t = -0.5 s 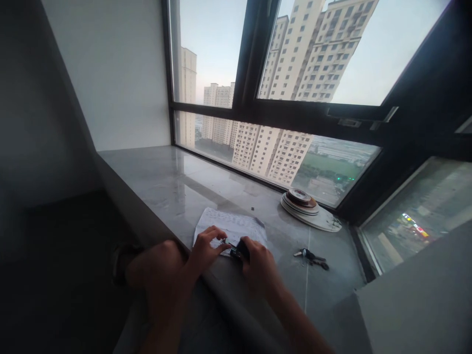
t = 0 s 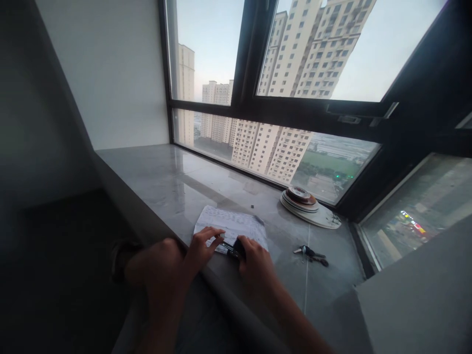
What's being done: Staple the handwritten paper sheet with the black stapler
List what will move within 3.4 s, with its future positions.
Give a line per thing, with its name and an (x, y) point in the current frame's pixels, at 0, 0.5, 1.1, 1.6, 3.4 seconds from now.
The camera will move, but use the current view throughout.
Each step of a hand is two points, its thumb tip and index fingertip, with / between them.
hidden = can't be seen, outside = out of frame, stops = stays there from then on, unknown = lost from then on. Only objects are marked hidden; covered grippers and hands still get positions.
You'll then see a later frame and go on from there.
black stapler: (235, 249) (236, 249) (235, 249) (239, 246) (228, 263)
left hand: (215, 246)/(214, 235) (227, 241)/(225, 240) (223, 243)/(232, 239) (228, 249)/(233, 229) (214, 262)/(221, 252)
right hand: (244, 257)/(236, 246) (244, 256)/(236, 245) (244, 256)/(236, 245) (241, 247)/(239, 235) (224, 258)/(227, 252)

